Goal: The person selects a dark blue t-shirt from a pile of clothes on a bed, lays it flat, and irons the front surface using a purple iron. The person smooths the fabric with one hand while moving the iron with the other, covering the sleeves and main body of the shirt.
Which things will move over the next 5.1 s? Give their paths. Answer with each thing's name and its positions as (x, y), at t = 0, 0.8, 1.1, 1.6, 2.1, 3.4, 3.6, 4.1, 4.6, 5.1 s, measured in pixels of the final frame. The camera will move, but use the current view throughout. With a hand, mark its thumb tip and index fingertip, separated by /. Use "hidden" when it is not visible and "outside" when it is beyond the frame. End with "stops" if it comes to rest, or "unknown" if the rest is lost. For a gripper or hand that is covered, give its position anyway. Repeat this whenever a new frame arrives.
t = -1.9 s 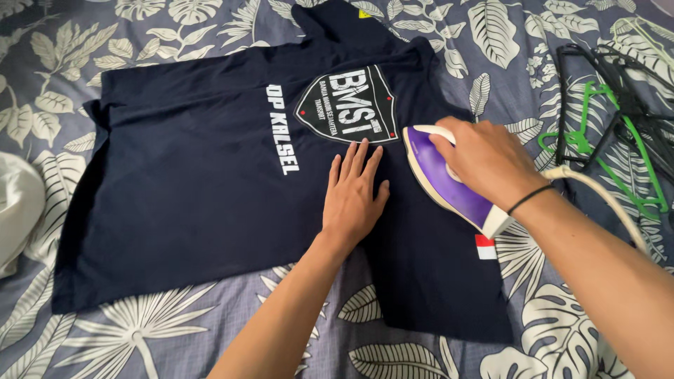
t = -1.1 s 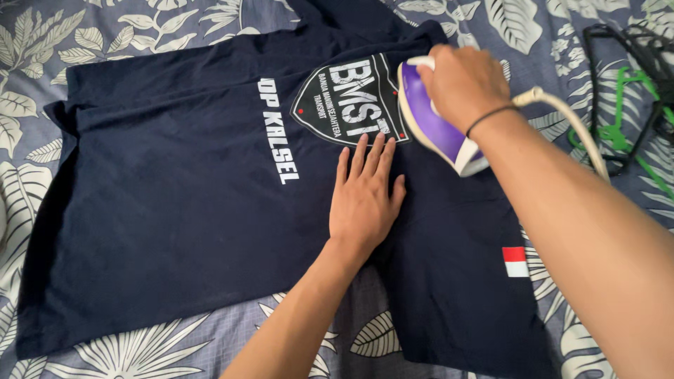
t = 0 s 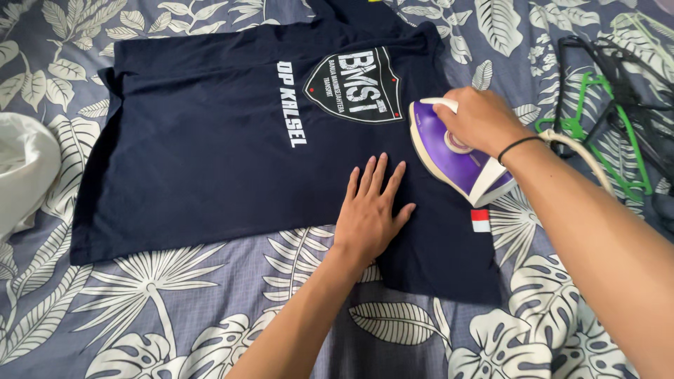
purple and white iron: (456, 153) (457, 204) (445, 228) (447, 189) (458, 229) (455, 240) (456, 253) (453, 229) (424, 188) (439, 159)
left hand: (412, 205)/(400, 161) (377, 239)/(363, 233) (365, 235)/(360, 234) (380, 245)/(367, 238) (379, 245)/(368, 245) (373, 242)/(368, 219) (362, 234)/(372, 205) (364, 225)/(363, 223) (368, 202)/(364, 200) (387, 182)/(382, 146)
right hand: (437, 107)/(445, 114) (425, 180)/(450, 179) (418, 214)/(447, 211) (417, 176)/(447, 167) (430, 224)/(465, 215) (421, 228)/(452, 221) (425, 248)/(460, 234) (425, 213)/(443, 194) (399, 155)/(403, 137) (424, 124)/(428, 108)

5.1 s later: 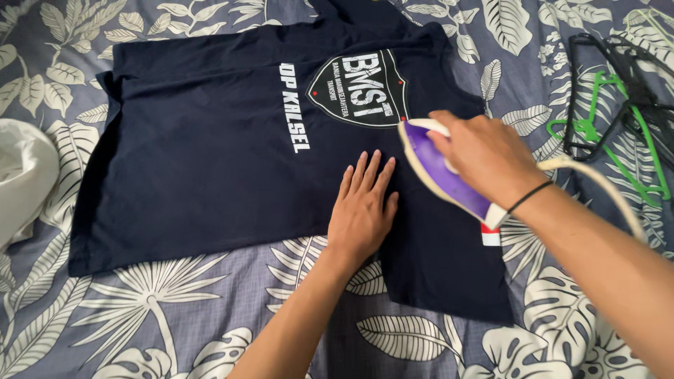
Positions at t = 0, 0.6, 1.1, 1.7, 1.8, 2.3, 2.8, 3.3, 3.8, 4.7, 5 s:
purple and white iron: (450, 172) (472, 132) (474, 168) (438, 127) (438, 115) (464, 126) (487, 153) (482, 172) (430, 170) (429, 174) (438, 178)
left hand: (394, 194)/(389, 157) (399, 196)/(390, 155) (384, 163)/(381, 128) (390, 161)/(382, 128) (391, 161)/(382, 128) (393, 169)/(385, 134) (405, 217)/(404, 172) (399, 257)/(402, 213) (379, 262)/(395, 226) (341, 251)/(337, 236) (336, 246)/(336, 224)
right hand: (434, 135)/(438, 118) (460, 91)/(469, 94) (454, 130)/(455, 127) (422, 90)/(435, 87) (424, 78)/(438, 75) (451, 83)/(465, 83) (465, 116)/(485, 122) (453, 144)/(484, 153) (397, 147)/(424, 147) (394, 154)/(423, 153) (404, 154)/(435, 159)

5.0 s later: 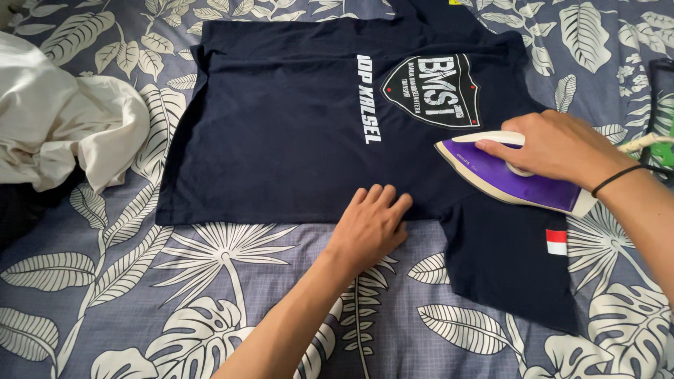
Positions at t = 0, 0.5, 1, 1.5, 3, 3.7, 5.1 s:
purple and white iron: (513, 173) (463, 157) (423, 130) (438, 159) (484, 186) (449, 191) (367, 198)
left hand: (403, 227)/(405, 206) (403, 234)/(408, 217) (400, 233)/(402, 218) (397, 228)/(396, 214) (381, 227)/(383, 207) (322, 225)/(336, 202) (251, 197)/(236, 193)
right hand: (481, 146)/(509, 154) (435, 128)/(464, 128) (399, 98)/(428, 102) (407, 134)/(432, 131) (453, 174)/(481, 171) (416, 177)/(442, 172) (338, 186)/(364, 175)

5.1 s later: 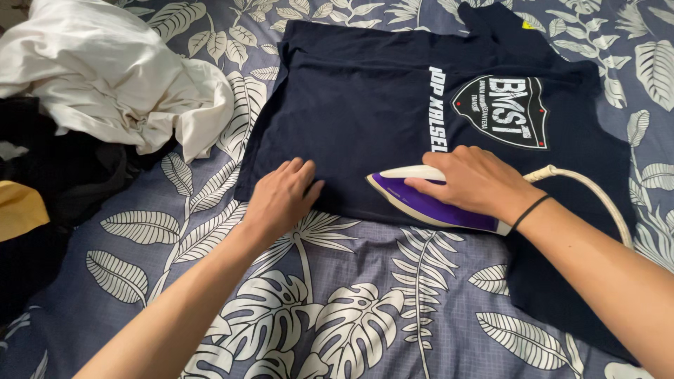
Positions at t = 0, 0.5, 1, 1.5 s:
purple and white iron: (437, 198) (415, 184) (418, 147) (427, 140)
left hand: (322, 184)/(309, 178) (372, 180)/(373, 136) (374, 185)/(374, 149) (376, 186)/(375, 149)
right hand: (410, 183)/(435, 176) (396, 152)/(394, 125) (401, 112)/(412, 100) (411, 99)/(423, 102)

